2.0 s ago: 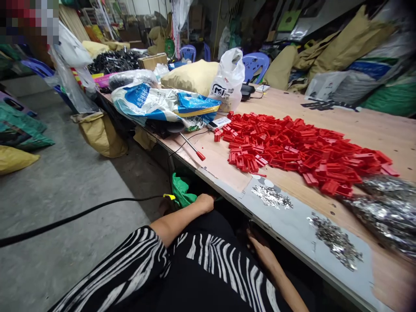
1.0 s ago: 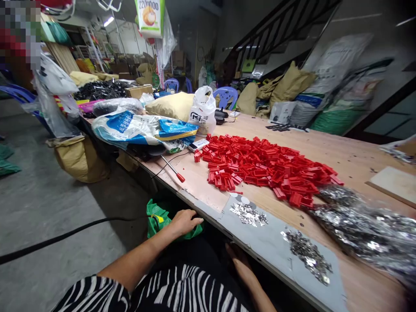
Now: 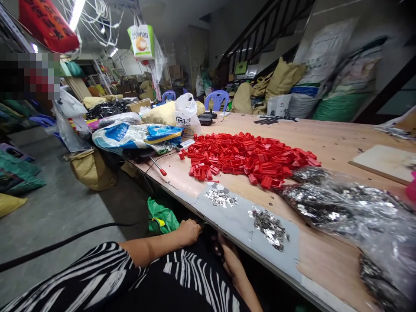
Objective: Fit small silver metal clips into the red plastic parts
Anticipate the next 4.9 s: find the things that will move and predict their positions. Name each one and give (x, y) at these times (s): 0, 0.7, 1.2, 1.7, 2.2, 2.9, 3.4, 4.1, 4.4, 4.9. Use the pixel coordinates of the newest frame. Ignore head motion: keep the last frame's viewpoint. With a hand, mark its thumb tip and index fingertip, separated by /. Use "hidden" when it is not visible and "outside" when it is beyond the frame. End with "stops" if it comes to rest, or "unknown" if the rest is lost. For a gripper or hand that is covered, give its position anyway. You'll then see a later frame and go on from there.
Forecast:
red plastic part: hidden hidden hidden (203, 176) (205, 180) (206, 206) (214, 208) (215, 211) stops
small yellow-handled screwdriver: hidden hidden hidden hidden hidden (265, 235) (256, 213) (230, 219) (229, 221) (230, 223)
left hand: (201, 232)/(202, 230) (189, 220)/(189, 217) (190, 215)/(187, 218) (203, 180)/(202, 172) (203, 183)/(203, 184) (200, 199)/(203, 205) (210, 212)/(209, 214) (214, 215)/(219, 202) (213, 215)/(219, 203) (213, 217)/(218, 206)

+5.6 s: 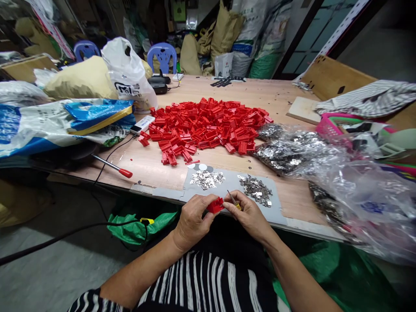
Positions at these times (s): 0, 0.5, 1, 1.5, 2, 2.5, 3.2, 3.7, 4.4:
red plastic part: (215, 205) (221, 214) (217, 209) (206, 199) (202, 199) (202, 193) (210, 196) (204, 194) (206, 196)
small yellow-handled screwdriver: (235, 203) (231, 204) (235, 204) (231, 178) (232, 177) (231, 193) (226, 202) (222, 197) (215, 201)
small silver metal clip: hidden hidden hidden hidden hidden (221, 192) (215, 199) hidden hidden
left hand: (214, 209)/(219, 198) (220, 212)/(231, 203) (219, 216)/(219, 205) (206, 202)/(201, 190) (207, 199)/(201, 184) (207, 193)/(204, 180) (214, 199)/(213, 182) (211, 201)/(211, 189) (210, 201)/(213, 189)
right hand: (224, 202)/(226, 203) (222, 205)/(225, 203) (225, 206)/(220, 201) (228, 180)/(227, 179) (226, 178)/(227, 177) (221, 194)/(220, 190) (219, 204)/(213, 203) (223, 200)/(214, 193) (219, 202)/(213, 202)

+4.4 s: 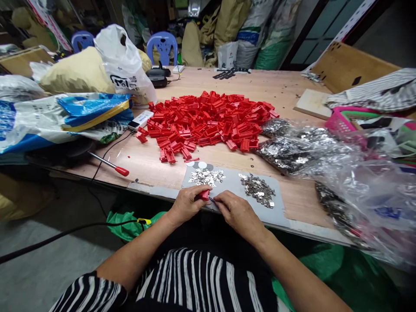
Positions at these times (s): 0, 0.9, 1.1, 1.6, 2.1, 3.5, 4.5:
red plastic part: (205, 195) (203, 203) (203, 202) (166, 203) hidden hidden hidden
small yellow-handled screwdriver: (214, 200) (215, 203) (214, 202) (214, 194) (221, 181) (226, 156) hidden
left hand: (209, 201)/(213, 188) (199, 193)/(202, 195) (198, 192)/(203, 196) (171, 200)/(169, 203) (162, 204)/(160, 198) (188, 196)/(190, 186) (161, 132)/(145, 129)
right hand: (218, 202)/(212, 202) (213, 210)/(205, 194) (213, 207)/(204, 196) (216, 196)/(206, 192) (218, 183)/(212, 180) (218, 157)/(221, 158) (205, 109)/(196, 109)

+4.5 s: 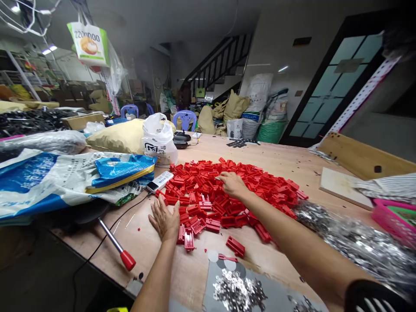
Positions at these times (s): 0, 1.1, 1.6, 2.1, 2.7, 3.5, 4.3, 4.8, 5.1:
red plastic part: hidden hidden hidden hidden hidden hidden (216, 289) outside outside
small yellow-handled screwdriver: hidden hidden hidden hidden (283, 276) outside (293, 292) outside outside
heap of red plastic parts: (228, 195) (226, 212) (227, 212) (224, 212) (231, 215) stops
left hand: (177, 202)/(160, 195) (183, 205)/(184, 201) (185, 206)/(185, 202) (184, 206)/(183, 202) (177, 210)/(176, 203) (221, 281)/(223, 277) (225, 291)/(226, 283) outside outside
right hand: (225, 183)/(215, 180) (223, 204)/(212, 198) (238, 187)/(230, 179) unknown

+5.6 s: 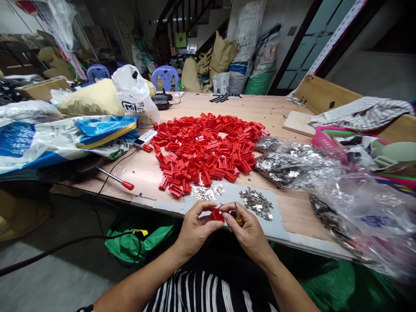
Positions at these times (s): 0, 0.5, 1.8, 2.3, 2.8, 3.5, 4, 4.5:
red plastic part: (217, 216) (221, 228) (211, 213) (212, 215) (213, 216) (212, 216) (213, 217) (215, 221)
small yellow-handled screwdriver: (239, 218) (229, 219) (237, 215) (236, 217) (234, 217) (237, 219) (238, 218) (234, 219)
left hand: (218, 217)/(217, 206) (221, 229)/(221, 215) (217, 221)/(212, 206) (217, 222)/(213, 206) (216, 221)/(215, 207) (214, 221)/(214, 208) (218, 224)/(213, 209) (221, 228)/(218, 214)
right hand: (224, 213)/(221, 213) (223, 217)/(219, 219) (224, 213)/(224, 214) (223, 213)/(226, 220) (222, 215)/(226, 221) (224, 218)/(229, 224) (225, 217)/(227, 222) (221, 219)/(226, 221)

